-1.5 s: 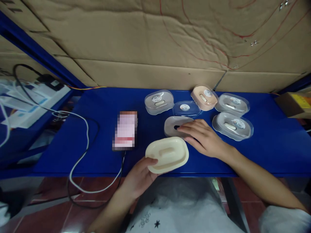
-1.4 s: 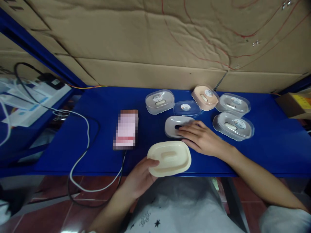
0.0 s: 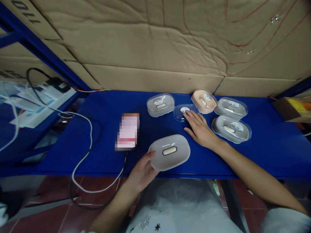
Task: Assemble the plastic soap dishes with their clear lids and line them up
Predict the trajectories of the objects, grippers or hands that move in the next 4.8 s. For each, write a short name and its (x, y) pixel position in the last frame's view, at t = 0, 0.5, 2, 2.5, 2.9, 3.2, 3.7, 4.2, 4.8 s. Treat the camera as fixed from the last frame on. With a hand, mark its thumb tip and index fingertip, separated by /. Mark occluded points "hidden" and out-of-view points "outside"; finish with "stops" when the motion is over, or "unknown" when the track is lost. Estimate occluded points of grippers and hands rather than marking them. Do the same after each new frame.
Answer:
cream soap dish base: (170, 151) (171, 154) hidden hidden hidden (178, 98) stops
grey slotted soap dish tray: (169, 152) (170, 155) (165, 157) (187, 115) (178, 98) stops
clear lid with sticker: (186, 113) (183, 127) (165, 155) (188, 113) (178, 95) stops
cream soap dish base: (161, 106) (161, 106) (161, 106) (161, 106) (159, 106) (162, 115) (167, 131) (174, 151) (173, 153)
grey slotted soap dish tray: (161, 106) (161, 106) (161, 106) (161, 106) (157, 106) (157, 128) (167, 148) (174, 152) (173, 152)
clear lid with sticker: (160, 103) (160, 103) (160, 103) (160, 103) (157, 103) (157, 126) (167, 147) (175, 148) (187, 112)
left hand: (156, 151)/(163, 142) (156, 147)/(161, 146) (160, 161)/(163, 142) (160, 151)/(166, 139) (161, 154)/(165, 142) (167, 165)/(161, 146) (171, 161)/(162, 140) (172, 167)/(161, 141) (174, 170)/(163, 141)
right hand: (185, 128)/(181, 114) (183, 135)/(181, 118) (171, 170)/(159, 141) (186, 126)/(190, 102) (164, 118)/(158, 97) (162, 139)/(153, 125) (193, 128)/(190, 120) (184, 162)/(173, 137) (184, 159)/(176, 146)

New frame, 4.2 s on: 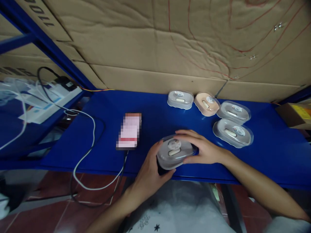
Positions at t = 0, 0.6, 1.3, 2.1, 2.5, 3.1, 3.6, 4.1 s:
cream soap dish base: (174, 153) (173, 154) (180, 162) (169, 156) (170, 155) (169, 148) (171, 151) (169, 153)
grey slotted soap dish tray: (174, 153) (173, 154) (183, 132) (184, 131) (183, 128) (169, 149) (171, 152) (170, 154)
clear lid with sticker: (175, 149) (188, 114) (188, 114) (188, 114) (188, 114) (188, 114) (186, 128) (171, 152)
left hand: (172, 168)/(161, 142) (173, 171)/(164, 142) (176, 177)/(173, 149) (159, 154)/(151, 137) (157, 150)/(157, 140) (153, 144)/(158, 138) (155, 145)/(161, 139) (155, 147)/(163, 141)
right hand: (183, 164)/(174, 138) (184, 160)/(176, 148) (182, 143)/(181, 132) (187, 150)/(180, 134) (188, 145)/(182, 133) (184, 145)/(178, 127) (186, 138)/(185, 121) (177, 172)/(169, 149)

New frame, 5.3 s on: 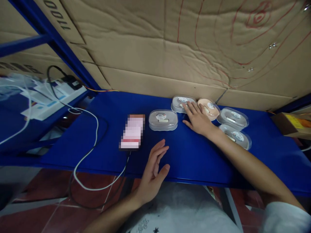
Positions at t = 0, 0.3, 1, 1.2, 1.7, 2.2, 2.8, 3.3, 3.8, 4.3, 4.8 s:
cream soap dish base: hidden hidden (185, 161) (185, 163) (188, 168) (184, 158) (183, 156) (183, 162) (177, 152) (164, 140) (165, 140)
grey slotted soap dish tray: (183, 106) (190, 142) (186, 162) (186, 164) (188, 169) (185, 159) (183, 157) (187, 139) (193, 123) stops
clear lid with sticker: (183, 104) (190, 140) (191, 129) (189, 119) (184, 107) stops
cream soap dish base: (163, 121) (163, 121) (163, 121) (163, 121) (162, 116) (159, 103) stops
grey slotted soap dish tray: (163, 121) (163, 121) (163, 121) (163, 121) (162, 116) (159, 103) stops
clear lid with sticker: (163, 118) (163, 118) (163, 118) (163, 118) (162, 113) (159, 100) stops
left hand: (168, 163)/(169, 148) (174, 171)/(173, 153) (176, 174)/(178, 151) (176, 175)/(178, 151) (179, 181)/(181, 156) (178, 172)/(178, 149) (179, 170)/(174, 146) (176, 172)/(173, 147) (172, 164)/(175, 148) (172, 166)/(177, 152) (169, 160)/(170, 149)
right hand: (184, 119)/(184, 104) (197, 157)/(194, 149) (193, 140)/(191, 127) (193, 134)/(187, 122) (167, 139)/(159, 127) (191, 168)/(178, 145) (188, 178)/(176, 151) (189, 151)/(185, 134) (187, 157)/(181, 147) (182, 156)/(173, 145) (190, 137)/(187, 128)

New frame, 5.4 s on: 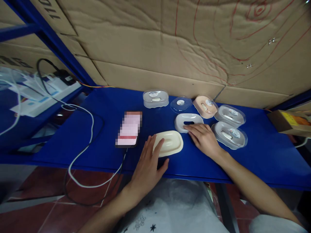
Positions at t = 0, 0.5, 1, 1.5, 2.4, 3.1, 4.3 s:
cream soap dish base: (168, 143) (158, 154) (171, 143) (168, 143) (166, 143) (164, 145) (161, 146)
grey slotted soap dish tray: (189, 123) (174, 145) (171, 143) (168, 144) (166, 143) (163, 146) (160, 148)
clear lid with sticker: (181, 104) (181, 104) (181, 104) (181, 110) (166, 140) (163, 144) (160, 146)
left hand: (165, 158)/(164, 139) (168, 160)/(155, 137) (161, 148)/(160, 136) (158, 148)/(158, 138) (155, 144)/(158, 136) (165, 156)/(157, 136) (163, 159)/(158, 139)
right hand: (190, 134)/(183, 126) (181, 160)/(171, 157) (185, 137)/(174, 130) (178, 126)/(176, 108) (165, 160)/(166, 127) (164, 159)/(168, 129) (166, 160)/(165, 135)

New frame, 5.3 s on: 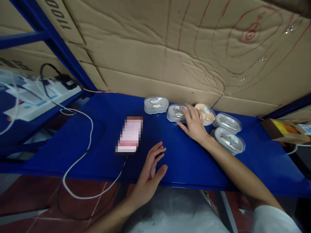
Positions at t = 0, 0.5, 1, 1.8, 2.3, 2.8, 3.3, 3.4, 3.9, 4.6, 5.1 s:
cream soap dish base: (178, 115) (182, 108) stops
grey slotted soap dish tray: (177, 114) (182, 108) stops
clear lid with sticker: (178, 111) (186, 108) stops
cream soap dish base: (225, 141) (201, 153) (172, 167) (176, 162) (174, 161) (175, 169) (180, 175) (179, 174) (179, 172) (172, 160) (172, 155)
grey slotted soap dish tray: (228, 141) (223, 138) (174, 166) (177, 163) (174, 161) (180, 144) (182, 140) (182, 140) (182, 139) (172, 159) (172, 156)
clear lid with sticker: (230, 139) (224, 136) (174, 164) (184, 129) (186, 123) stops
left hand: (165, 163)/(166, 151) (168, 166)/(173, 157) (177, 188)/(167, 149) (173, 179)/(168, 150) (173, 178)/(166, 149) (171, 181)/(168, 153) (171, 182)/(175, 166) (170, 177)/(171, 162) (171, 170)/(175, 163) (156, 149)/(170, 153) (156, 148)/(165, 148)
right hand: (178, 122)/(181, 108) (216, 147)/(223, 132) (182, 183)/(171, 159) (186, 139)/(185, 126) (177, 182)/(171, 163) (182, 158)/(181, 147) (186, 164)/(177, 154) (186, 171)/(176, 159) (185, 148)/(178, 140) (178, 178)/(170, 165) (176, 172)/(170, 167)

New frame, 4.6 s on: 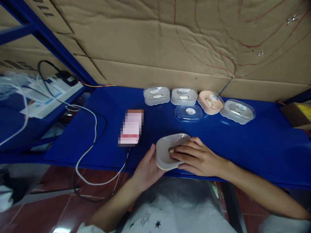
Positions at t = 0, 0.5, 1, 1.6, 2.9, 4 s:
cream soap dish base: (172, 152) (172, 147) (174, 150) (177, 155) (176, 128) (175, 125)
grey slotted soap dish tray: (173, 151) (173, 148) (175, 152) (177, 156) (176, 128) (175, 125)
clear lid with sticker: (189, 113) (189, 113) (186, 115) (177, 150) (176, 125) (175, 123)
peach soap dish with clear lid: (210, 102) (210, 102) (210, 102) (210, 102) (210, 102) (192, 149)
left hand: (156, 141)/(171, 145) (156, 141)/(166, 140) (159, 144)/(164, 143) (161, 144)/(170, 146) (172, 164)/(161, 141) (159, 151)/(171, 141)
right hand: (179, 171)/(171, 157) (177, 164)/(171, 159) (189, 129)/(187, 115) (186, 166)/(177, 143) (178, 142)/(174, 123) (196, 169)/(186, 137)

